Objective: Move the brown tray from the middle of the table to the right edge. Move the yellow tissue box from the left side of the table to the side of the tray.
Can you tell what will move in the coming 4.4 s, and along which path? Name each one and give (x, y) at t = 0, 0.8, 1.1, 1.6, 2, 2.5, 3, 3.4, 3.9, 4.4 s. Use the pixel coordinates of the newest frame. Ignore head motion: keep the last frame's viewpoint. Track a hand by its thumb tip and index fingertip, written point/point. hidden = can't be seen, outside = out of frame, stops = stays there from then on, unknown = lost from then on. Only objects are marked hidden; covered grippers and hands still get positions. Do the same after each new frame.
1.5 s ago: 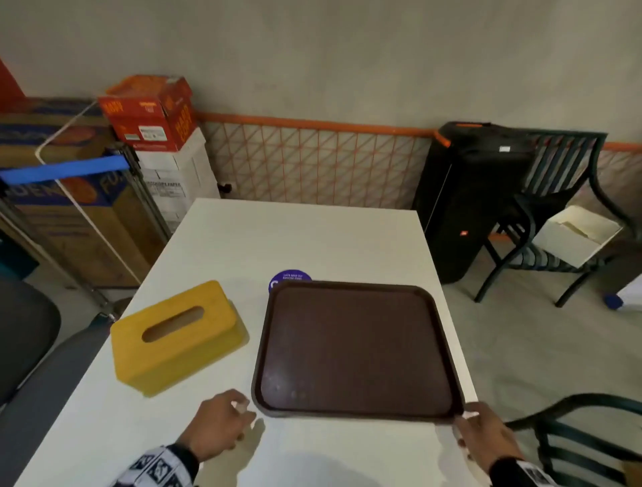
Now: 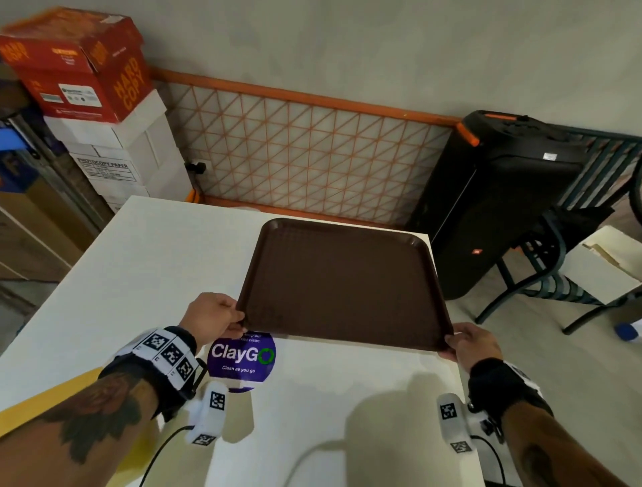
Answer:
yellow tissue box: (60, 417) (60, 417) (60, 417) (60, 417) (94, 392) (176, 251) (196, 236) (196, 234) (203, 216) (203, 215)
left hand: (240, 317)/(238, 316) (221, 319)/(221, 307) (73, 408)/(78, 394) outside outside (82, 249)/(93, 239) (122, 229)/(126, 220) (123, 267)/(134, 248) (134, 235)/(151, 223) (133, 235)/(150, 222)
right hand: (447, 341)/(445, 331) (431, 333)/(431, 325) (317, 377)/(311, 374) (107, 457)/(112, 441) (121, 403)/(131, 379) (180, 260)/(188, 259) (202, 243)/(211, 242) (207, 260)/(198, 245) (220, 246)/(208, 218) (219, 249)/(211, 215)

